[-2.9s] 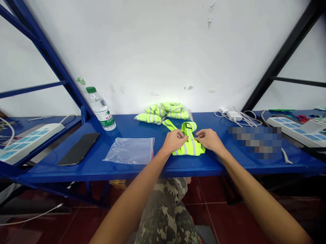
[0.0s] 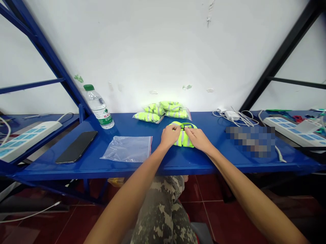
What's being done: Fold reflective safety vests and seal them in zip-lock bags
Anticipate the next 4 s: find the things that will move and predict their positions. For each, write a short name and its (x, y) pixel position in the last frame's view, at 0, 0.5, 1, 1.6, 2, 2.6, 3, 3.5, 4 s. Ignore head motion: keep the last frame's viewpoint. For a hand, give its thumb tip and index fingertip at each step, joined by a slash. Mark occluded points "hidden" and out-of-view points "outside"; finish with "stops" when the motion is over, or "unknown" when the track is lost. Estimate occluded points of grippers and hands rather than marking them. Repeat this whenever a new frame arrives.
neon yellow reflective safety vest: (183, 134) (182, 135) (184, 135) (185, 133) (181, 135) (179, 137) (180, 137) (176, 136) (176, 139)
left hand: (179, 126)/(178, 134) (178, 127)/(178, 134) (182, 128)/(178, 131) (183, 126)/(183, 123) (174, 122)/(175, 124) (173, 124)/(172, 126) stops
right hand: (185, 128)/(189, 138) (186, 131)/(186, 135) (184, 147)/(186, 137) (186, 141)/(187, 137) (183, 134)/(186, 138) (182, 127)/(185, 136) (184, 126)/(185, 132) (174, 133)/(177, 128) (175, 134)/(172, 129)

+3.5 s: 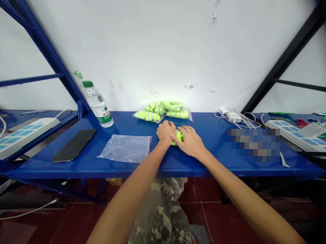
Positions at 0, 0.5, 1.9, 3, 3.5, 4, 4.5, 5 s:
neon yellow reflective safety vest: (177, 137) (177, 140) (180, 126) (178, 129) stops
clear zip-lock bag: (126, 148) (126, 148) (145, 134) (147, 130) stops
left hand: (170, 123)/(170, 126) (172, 124)/(172, 126) (168, 138)/(168, 131) (168, 131)/(166, 133) (164, 132)/(165, 134) (163, 136)/(167, 132) (165, 136)/(167, 136) (166, 137)/(167, 134)
right hand: (176, 134)/(178, 128) (176, 135)/(173, 129) (178, 129)/(181, 120) stops

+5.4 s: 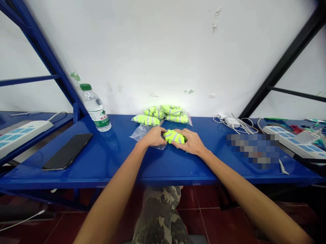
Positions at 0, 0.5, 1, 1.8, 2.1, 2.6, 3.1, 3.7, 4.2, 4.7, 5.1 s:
neon yellow reflective safety vest: (175, 138) (176, 138) (177, 138) (178, 136) (182, 135) (179, 136) (181, 135) (183, 138) (183, 134) stops
clear zip-lock bag: (148, 136) (150, 134) (153, 135) (161, 132) (168, 131) (168, 130) (170, 130) (167, 132) (165, 130) (165, 128) (163, 131)
left hand: (166, 142)/(169, 134) (167, 133)/(171, 129) (171, 132)/(174, 127) (174, 132)/(175, 129) (174, 136)/(173, 133) (171, 136)/(171, 136) (177, 139)/(176, 138) (177, 137)/(177, 139) (179, 134)/(181, 134) stops
right hand: (173, 143)/(174, 130) (173, 143)/(174, 130) (171, 145)/(178, 134) (175, 142)/(180, 134) (179, 137)/(185, 131) (179, 142)/(181, 129) (179, 138)/(181, 130) (184, 147)/(181, 129) (188, 141)/(181, 130) (187, 138)/(183, 130) (186, 139)/(180, 131)

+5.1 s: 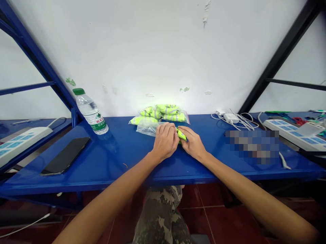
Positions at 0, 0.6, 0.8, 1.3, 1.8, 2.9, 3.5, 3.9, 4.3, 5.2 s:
neon yellow reflective safety vest: (177, 134) (175, 132) (174, 130) (175, 131) (171, 132) (169, 129) (175, 129) (177, 129) (176, 130) (168, 135)
clear zip-lock bag: (158, 131) (163, 131) (166, 131) (170, 130) (168, 131) (170, 130) (175, 131) (177, 131) (177, 132) (170, 137)
left hand: (176, 133)/(177, 133) (181, 138)/(182, 134) (182, 140)/(183, 137) (185, 141)/(179, 135) (175, 138)/(177, 133) (175, 140)/(174, 133) (175, 139)/(169, 134) (170, 139)/(171, 139) (173, 140)/(172, 138) (180, 137)/(182, 129)
right hand: (182, 138)/(175, 130) (181, 137)/(181, 134) (183, 138)/(181, 133) (185, 139)/(181, 135) (179, 142)/(179, 128) (181, 136)/(180, 132) (181, 140)/(179, 132) (188, 138)/(182, 134) stops

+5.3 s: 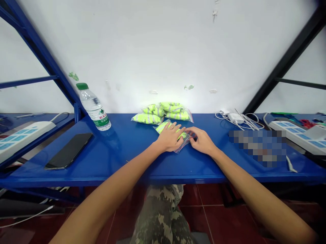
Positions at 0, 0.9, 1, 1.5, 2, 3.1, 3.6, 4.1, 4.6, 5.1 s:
neon yellow reflective safety vest: (171, 133) (166, 136) (166, 138) (166, 140) stops
left hand: (183, 138)/(185, 129) (183, 133)/(175, 128) (182, 131)/(175, 130) (179, 129)/(176, 128) (179, 127)/(175, 127) (179, 126)/(175, 129) (179, 127)/(176, 129) stops
right hand: (192, 139)/(184, 133) (184, 133)/(184, 132) (183, 132)/(183, 131) (183, 127)/(182, 123) (179, 127)/(181, 123) (178, 127)/(181, 129) (180, 126)/(181, 128) (182, 127)/(182, 128) (183, 127)/(182, 129) (182, 128)/(185, 131)

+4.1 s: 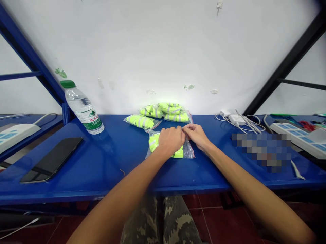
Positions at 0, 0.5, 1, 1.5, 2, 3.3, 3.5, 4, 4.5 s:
clear zip-lock bag: (171, 145) (171, 145) (171, 145) (171, 145) (170, 144) (169, 142) (169, 141) stops
left hand: (182, 132)/(178, 133) (182, 132)/(179, 133) (182, 132)/(178, 134) (181, 131)/(177, 133) (180, 130)/(176, 132) (178, 128)/(175, 130) (178, 128)/(174, 130) (177, 127)/(174, 130) (174, 126)/(172, 128)

